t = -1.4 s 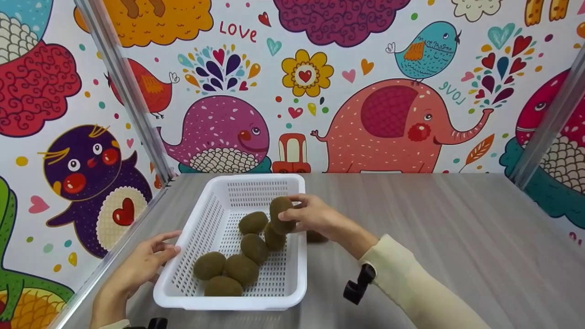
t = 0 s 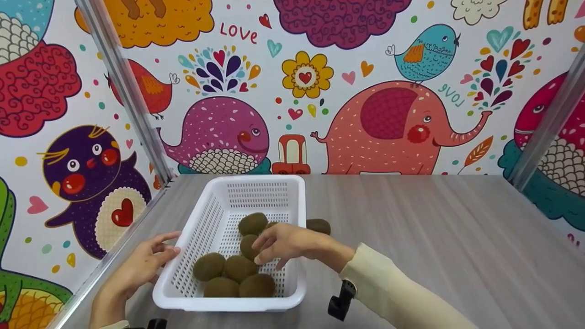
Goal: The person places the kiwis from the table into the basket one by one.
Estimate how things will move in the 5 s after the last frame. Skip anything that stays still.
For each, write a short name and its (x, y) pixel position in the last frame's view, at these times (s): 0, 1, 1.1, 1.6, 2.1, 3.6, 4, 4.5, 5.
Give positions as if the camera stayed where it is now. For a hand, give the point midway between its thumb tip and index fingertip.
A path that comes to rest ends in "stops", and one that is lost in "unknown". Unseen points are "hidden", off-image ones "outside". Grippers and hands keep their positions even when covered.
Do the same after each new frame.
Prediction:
brown kiwi: (317, 228) (317, 228) (317, 228) (317, 228) (317, 228) (322, 222) (321, 215) (307, 208) (288, 210)
right hand: (255, 262) (291, 216) (295, 213) (313, 212) (311, 224) (315, 221) (317, 212) (303, 205) (284, 207)

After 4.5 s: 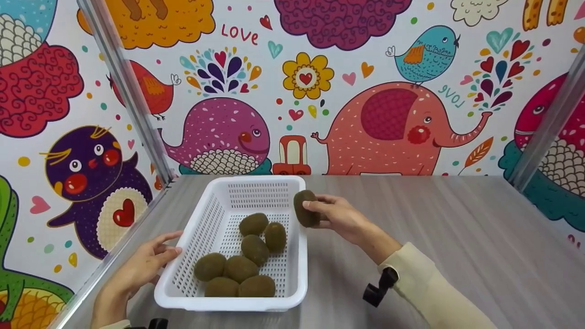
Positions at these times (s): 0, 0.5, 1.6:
brown kiwi: (307, 208) (289, 210) (255, 236)
right hand: (304, 206) (284, 207) (247, 228)

